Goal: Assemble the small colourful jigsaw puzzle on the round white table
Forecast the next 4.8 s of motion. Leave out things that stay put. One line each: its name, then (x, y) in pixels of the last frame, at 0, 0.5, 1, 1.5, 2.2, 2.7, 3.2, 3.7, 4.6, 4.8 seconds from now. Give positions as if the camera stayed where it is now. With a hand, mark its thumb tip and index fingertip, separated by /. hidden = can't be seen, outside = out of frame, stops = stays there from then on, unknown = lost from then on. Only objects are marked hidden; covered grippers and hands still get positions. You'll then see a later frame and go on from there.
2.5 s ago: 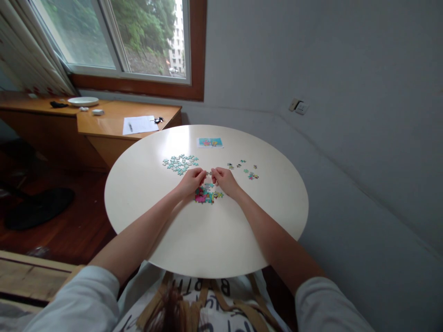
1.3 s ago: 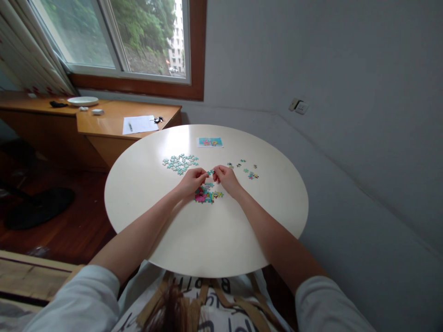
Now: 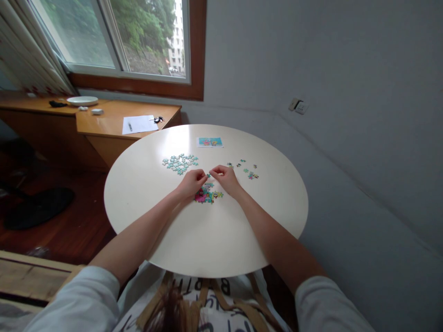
small turquoise jigsaw piece: (208, 174) (209, 176) (212, 180) (209, 184) stops
right hand: (208, 171)/(211, 174) (208, 173)/(209, 174) (210, 177)/(211, 177) (208, 185)/(211, 186) stops

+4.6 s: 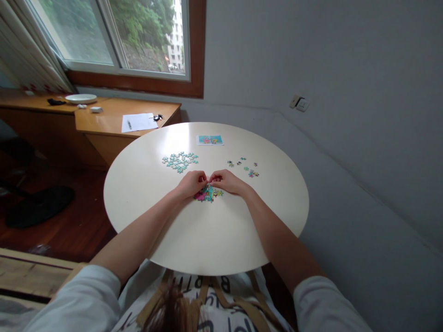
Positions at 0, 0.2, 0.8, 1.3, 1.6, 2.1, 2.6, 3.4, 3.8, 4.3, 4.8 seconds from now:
left hand: (205, 182)/(205, 184) (206, 183)/(205, 185) (206, 183)/(205, 185) (205, 178)/(203, 180) (200, 167)/(198, 172) (202, 169)/(199, 174) (204, 176)/(199, 173) (207, 187)/(205, 179) stops
right hand: (209, 184)/(210, 184) (209, 185)/(210, 184) (209, 184)/(210, 185) (211, 165)/(219, 172) (205, 161)/(215, 175) (203, 165)/(215, 175) (213, 176)/(221, 179) (211, 185)/(211, 181) stops

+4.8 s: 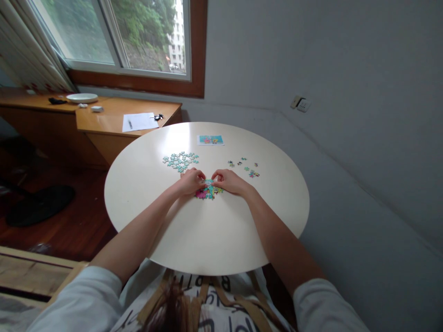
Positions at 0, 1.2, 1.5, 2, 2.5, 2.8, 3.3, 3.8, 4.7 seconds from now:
left hand: (207, 185)/(204, 180) (206, 185)/(204, 180) (207, 185)/(205, 181) (206, 185)/(205, 181) (206, 185)/(205, 182) (206, 185)/(205, 182) (202, 180)/(205, 178) (199, 179)/(203, 177) (198, 177)/(196, 177)

